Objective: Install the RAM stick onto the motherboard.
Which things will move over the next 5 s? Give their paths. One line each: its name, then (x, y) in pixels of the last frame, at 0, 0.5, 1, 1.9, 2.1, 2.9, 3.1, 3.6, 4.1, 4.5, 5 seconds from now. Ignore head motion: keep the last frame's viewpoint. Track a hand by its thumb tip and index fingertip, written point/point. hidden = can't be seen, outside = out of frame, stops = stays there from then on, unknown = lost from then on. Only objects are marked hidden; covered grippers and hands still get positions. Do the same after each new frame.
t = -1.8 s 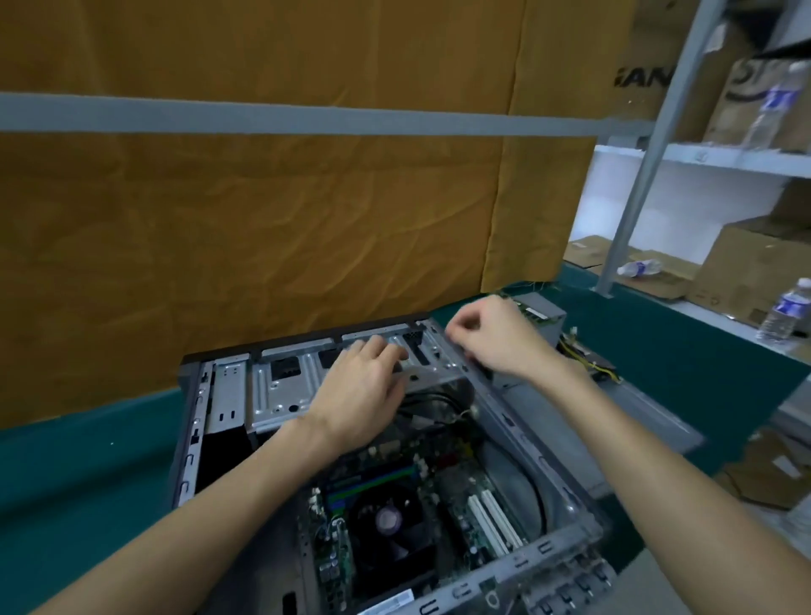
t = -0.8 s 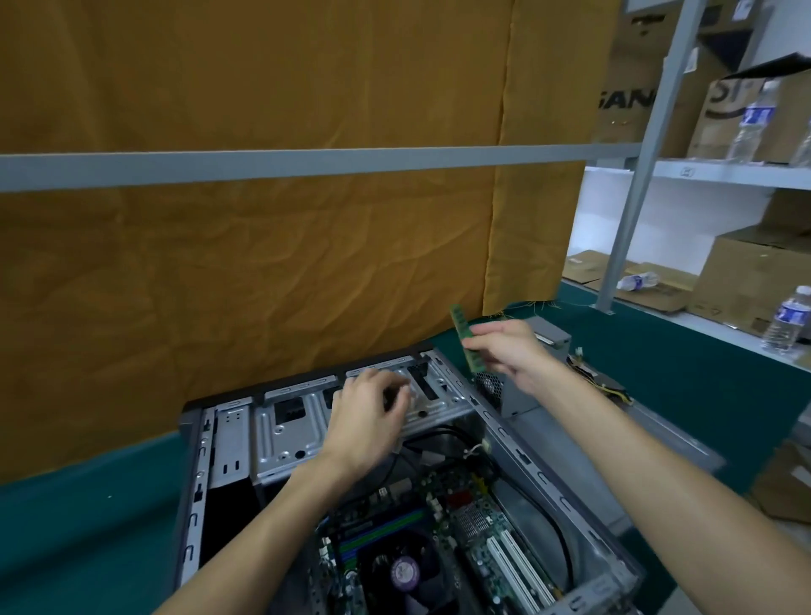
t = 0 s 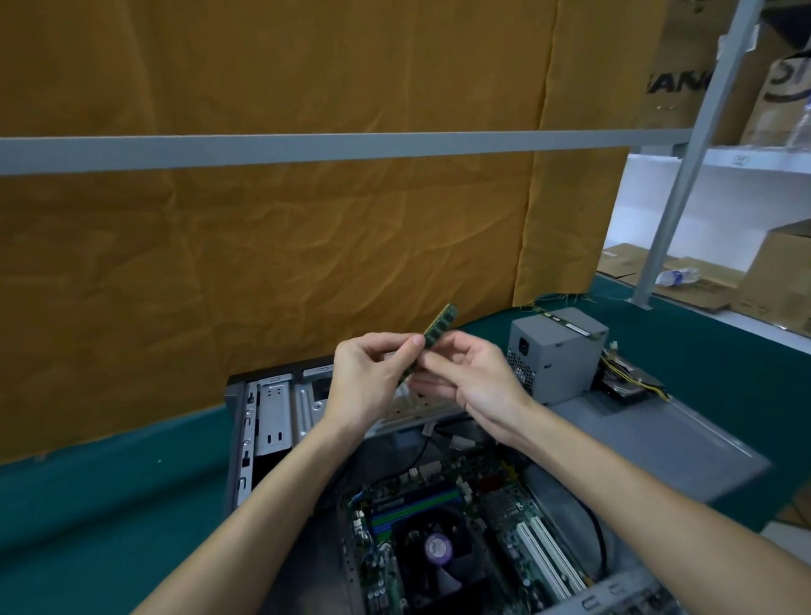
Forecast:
green RAM stick: (424, 345) (437, 351) (399, 498) (394, 505) (394, 506) stops
left hand: (418, 338)/(424, 337) (363, 419)/(367, 442) (348, 525)/(354, 524) (339, 548)/(350, 531) (338, 549)/(349, 532) (338, 552)/(343, 542) (343, 554)/(339, 544) (347, 555)/(339, 543) (335, 539)/(375, 515) (344, 517)/(337, 528) (323, 547)/(318, 555)
right hand: (419, 356)/(421, 357) (434, 354)/(431, 350) (414, 484)/(409, 485) (410, 494)/(403, 495) (409, 493)/(403, 495) (407, 492)/(400, 493) (408, 489)/(400, 492) (409, 493)/(401, 492) (409, 497)/(401, 493) (410, 496)/(406, 496) (398, 500)/(399, 499)

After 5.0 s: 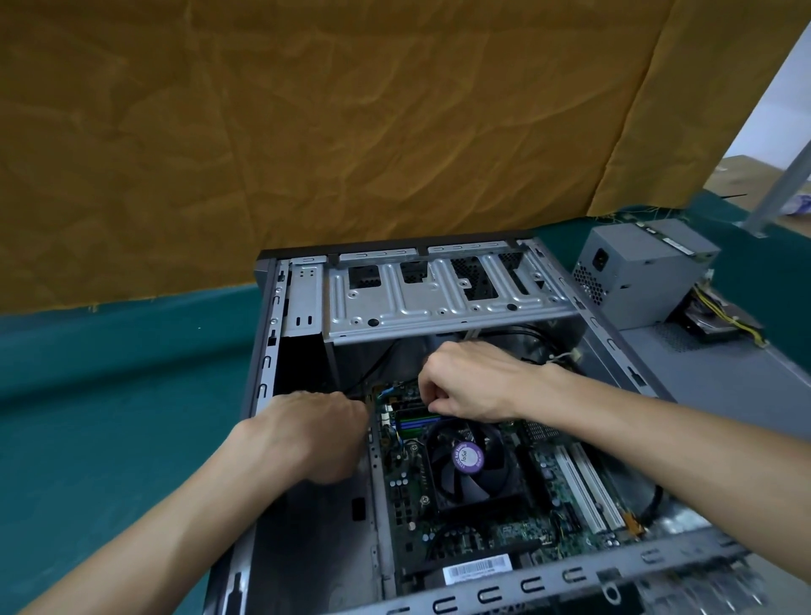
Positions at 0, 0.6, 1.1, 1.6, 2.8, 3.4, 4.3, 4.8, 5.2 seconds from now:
green RAM stick: (422, 412) (428, 406) (438, 403) (439, 404) (432, 404) (430, 397) (450, 355) (443, 364) (441, 380)
left hand: (349, 434)/(343, 440) (389, 403)/(352, 424) (420, 403)/(374, 421) (420, 408)/(377, 422) (390, 413)/(365, 424) (377, 406)/(362, 420) (400, 338)/(396, 363) (392, 386)/(382, 411) (361, 440)/(370, 442)
right hand: (430, 402)/(430, 401) (445, 396)/(475, 393) (462, 399)/(499, 388) (462, 399)/(496, 396) (457, 413)/(463, 389) (465, 389)/(459, 388) (452, 352)/(442, 346) (441, 361)/(443, 374) (453, 369)/(432, 388)

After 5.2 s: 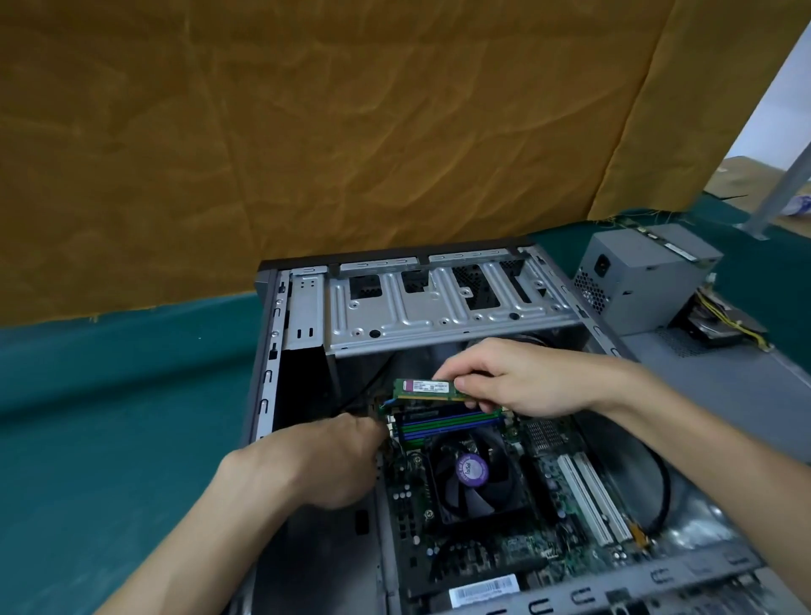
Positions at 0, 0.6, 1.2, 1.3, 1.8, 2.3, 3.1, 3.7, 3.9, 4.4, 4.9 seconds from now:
green RAM stick: (444, 392) (437, 413) (437, 416) (437, 416) (431, 421) (437, 418) (444, 414) stops
left hand: (363, 452)/(373, 454) (385, 460)/(363, 483) (392, 464)/(358, 480) (395, 465)/(361, 479) (388, 449)/(372, 457) (348, 455)/(413, 411) (402, 417)/(372, 443) (405, 419)/(370, 443) (407, 418)/(370, 443) (414, 417)/(375, 437) (409, 413)/(368, 422)
right hand: (456, 380)/(434, 400) (441, 401)/(426, 398) (445, 401)/(422, 396) (446, 401)/(421, 395) (450, 409)/(426, 409) (449, 412)/(461, 403) (496, 401)/(493, 402) (489, 403)/(494, 399) (477, 404)/(518, 400) (473, 408)/(521, 402) (470, 410)/(514, 413)

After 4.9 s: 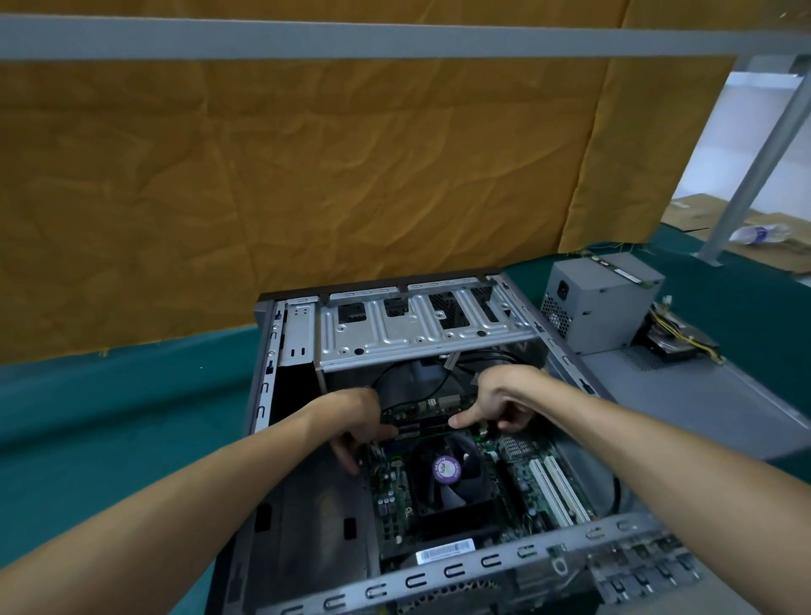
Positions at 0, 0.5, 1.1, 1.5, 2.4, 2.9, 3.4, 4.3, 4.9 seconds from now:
green RAM stick with white label: (618, 270) (618, 270) (618, 270) (618, 270) (618, 270) (618, 270) (618, 270) (567, 251) (456, 273)
left hand: (393, 425)/(356, 437) (400, 432)/(365, 436) (373, 445)/(358, 436) (409, 430)/(367, 431) (417, 420)/(371, 431) (403, 417)/(373, 410) (466, 344)/(457, 356) (467, 315)/(470, 314) (447, 284)/(435, 283)
right hand: (449, 423)/(490, 425) (451, 422)/(488, 414) (489, 428)/(492, 421) (456, 428)/(482, 413) (441, 406)/(479, 398) (440, 409)/(484, 400) (495, 334)/(517, 355) (573, 271)/(568, 262) (458, 249)/(455, 244)

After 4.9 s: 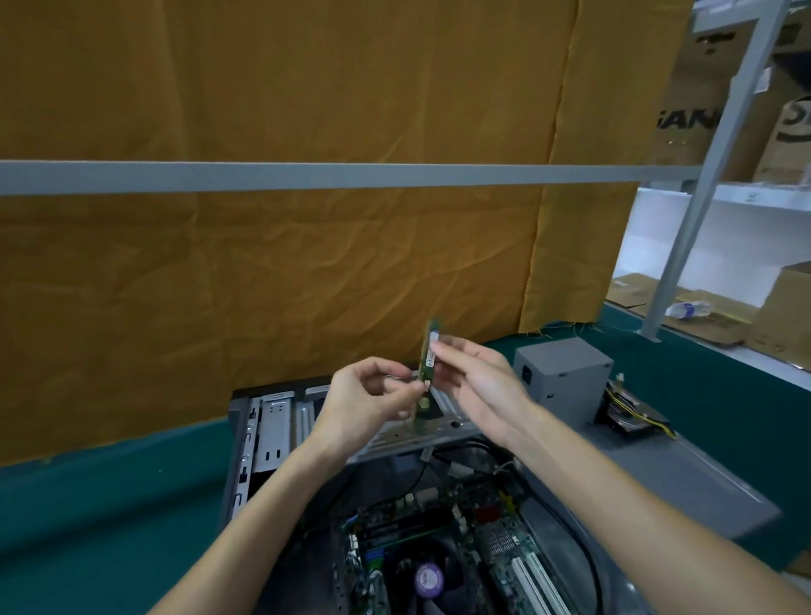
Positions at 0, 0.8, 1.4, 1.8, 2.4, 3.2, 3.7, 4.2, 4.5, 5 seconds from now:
green RAM stick with white label: (428, 370) (410, 406) (415, 463) (394, 524) (389, 520) (392, 526) (390, 531) (390, 528) (389, 531) (391, 536)
left hand: (421, 383)/(410, 380) (411, 366)/(417, 379) (370, 523)/(361, 534) (356, 591)/(346, 555) (359, 588)/(355, 537) (357, 589)/(356, 543) (357, 589)/(351, 559) (355, 586)/(354, 558) (356, 588)/(355, 558) (367, 565)/(349, 573)
right hand: (430, 348)/(427, 342) (413, 379)/(412, 378) (396, 449)/(387, 452) (410, 503)/(381, 518) (395, 511)/(368, 514) (406, 510)/(378, 517) (408, 512)/(373, 526) (412, 511)/(371, 523) (411, 513)/(370, 527) (406, 517)/(374, 527)

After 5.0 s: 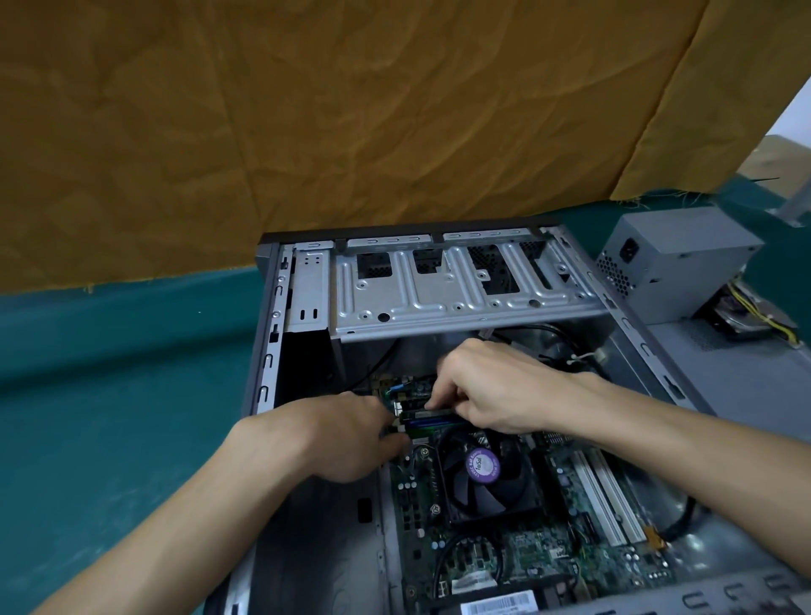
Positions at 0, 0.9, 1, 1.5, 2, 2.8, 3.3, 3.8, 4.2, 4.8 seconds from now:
green RAM stick with white label: (441, 413) (442, 415) (441, 416) (436, 417) (453, 411) stops
left hand: (413, 438)/(392, 438) (407, 430)/(384, 438) (412, 419)/(381, 434) (411, 416)/(383, 433) (412, 413)/(382, 434) (413, 413)/(387, 432) (423, 407)/(383, 430) (425, 411)/(384, 429) (427, 409)/(385, 422) (427, 406)/(394, 419)
right hand: (458, 395)/(421, 399) (464, 396)/(429, 403) (465, 397)/(433, 403) (457, 401)/(437, 397) (495, 403)/(524, 404) (523, 393)/(510, 403) (500, 403)/(537, 390) (490, 404)/(533, 396) (484, 405)/(525, 402) (482, 403)/(518, 404)

